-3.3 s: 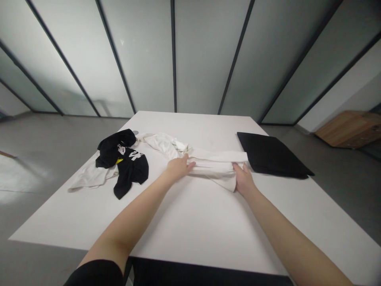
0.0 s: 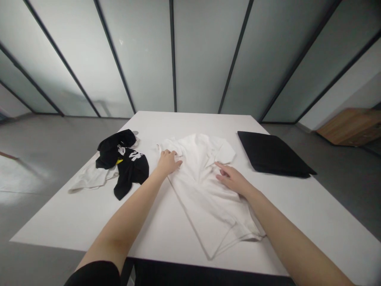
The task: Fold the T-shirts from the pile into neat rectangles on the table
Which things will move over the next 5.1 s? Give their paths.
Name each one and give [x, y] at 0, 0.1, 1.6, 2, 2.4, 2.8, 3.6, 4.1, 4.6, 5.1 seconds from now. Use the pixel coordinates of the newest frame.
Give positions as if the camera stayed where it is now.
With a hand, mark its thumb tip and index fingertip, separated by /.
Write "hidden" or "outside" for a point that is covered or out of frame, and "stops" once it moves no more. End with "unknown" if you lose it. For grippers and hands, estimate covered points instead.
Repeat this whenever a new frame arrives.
plain white T-shirt: [206, 181] [206, 181] [208, 175] [209, 172] [208, 172] [203, 165] [201, 159] [203, 163] [205, 166] [201, 180]
left hand: [180, 162]/[177, 156] [181, 163]/[181, 157] [172, 170]/[173, 164] [156, 162]/[165, 153] [197, 174]/[190, 170] [190, 164]/[187, 158] [187, 173]/[178, 176] [171, 164]/[163, 165] [180, 179]/[175, 164] [186, 162]/[181, 153]
right hand: [217, 176]/[214, 164] [215, 178]/[211, 169] [231, 171]/[228, 171] unknown

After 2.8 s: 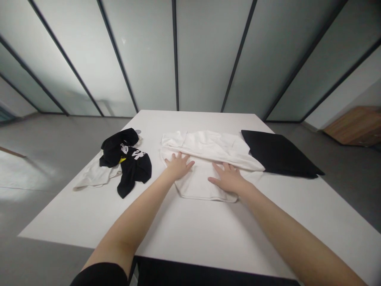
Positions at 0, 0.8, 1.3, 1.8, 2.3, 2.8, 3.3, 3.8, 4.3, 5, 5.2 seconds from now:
plain white T-shirt: [207, 164] [204, 158] [206, 162] [208, 165] [205, 179] [206, 202] [206, 204] [205, 205] [203, 205] [204, 211] [204, 208]
left hand: [193, 163]/[189, 157] [190, 172]/[181, 175] [174, 162]/[166, 164] [183, 178]/[178, 163] [189, 161]/[184, 152] [198, 194]/[191, 184] [185, 152]/[178, 147] [166, 143]/[168, 143] [145, 133]/[143, 122] [174, 159]/[173, 156] [174, 156]/[174, 154]
right hand: [208, 178]/[213, 163] [212, 172]/[213, 162] [246, 175]/[251, 173] [248, 174]/[246, 167] [222, 174]/[222, 165] [214, 195]/[224, 197] [230, 150]/[235, 145] [236, 153]/[238, 152] [244, 147]/[255, 136] [231, 164]/[230, 161] [233, 149]/[234, 147]

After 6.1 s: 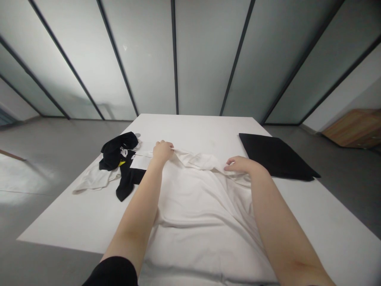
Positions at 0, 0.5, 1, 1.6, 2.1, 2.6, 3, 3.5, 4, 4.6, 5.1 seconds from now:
plain white T-shirt: [202, 211] [203, 212] [203, 211] [203, 210] [203, 210] [205, 213] [202, 202] [203, 202] [202, 201] stops
left hand: [170, 152]/[173, 149] [171, 148]/[171, 148] [169, 140]/[165, 140] [165, 141]/[162, 140] [168, 140]/[162, 137] [172, 156]/[171, 152] [190, 148]/[188, 143] [187, 159]/[184, 154] [161, 150]/[159, 147] [164, 150]/[162, 152] [163, 150]/[162, 154]
right hand: [224, 167]/[227, 166] [227, 159]/[229, 155] [229, 158]/[227, 157] [225, 175]/[221, 168] [233, 155]/[232, 156] [236, 151]/[233, 158] [214, 150]/[210, 141] [216, 163]/[217, 158] [242, 153]/[240, 148] [227, 163]/[233, 162] [248, 143]/[247, 142]

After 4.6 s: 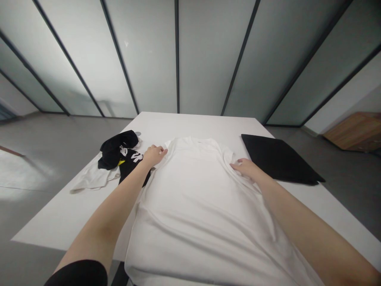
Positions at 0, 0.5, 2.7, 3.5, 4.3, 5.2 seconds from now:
left hand: [166, 150]/[163, 152] [164, 150]/[163, 154] [140, 137]/[136, 133] [181, 152]/[173, 146] [176, 155]/[171, 150] [183, 156]/[180, 150]
right hand: [230, 165]/[236, 165] [253, 145]/[251, 145] [216, 163]/[220, 155] [214, 157]/[221, 150] [233, 157]/[232, 154] [254, 155]/[266, 153]

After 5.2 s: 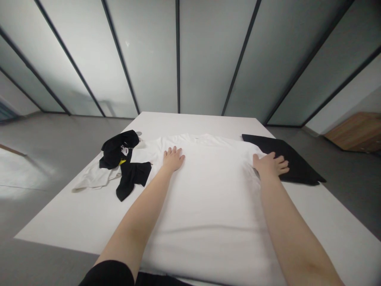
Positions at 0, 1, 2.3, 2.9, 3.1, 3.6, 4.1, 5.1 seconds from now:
right hand: [254, 155]/[266, 153] [225, 160]/[225, 154] [229, 147]/[231, 148] [233, 141]/[237, 143] [229, 144]/[235, 142] [219, 144]/[221, 144] [223, 145]/[225, 143] [232, 142]/[232, 141]

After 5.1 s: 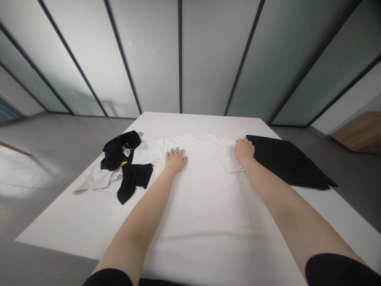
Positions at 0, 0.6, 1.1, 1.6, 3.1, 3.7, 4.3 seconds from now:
right hand: [237, 144]/[237, 142] [223, 147]/[227, 144] [215, 144]/[217, 141] [227, 154]/[227, 149] [251, 172]/[246, 169] [232, 172]/[231, 174] [230, 158]/[231, 153]

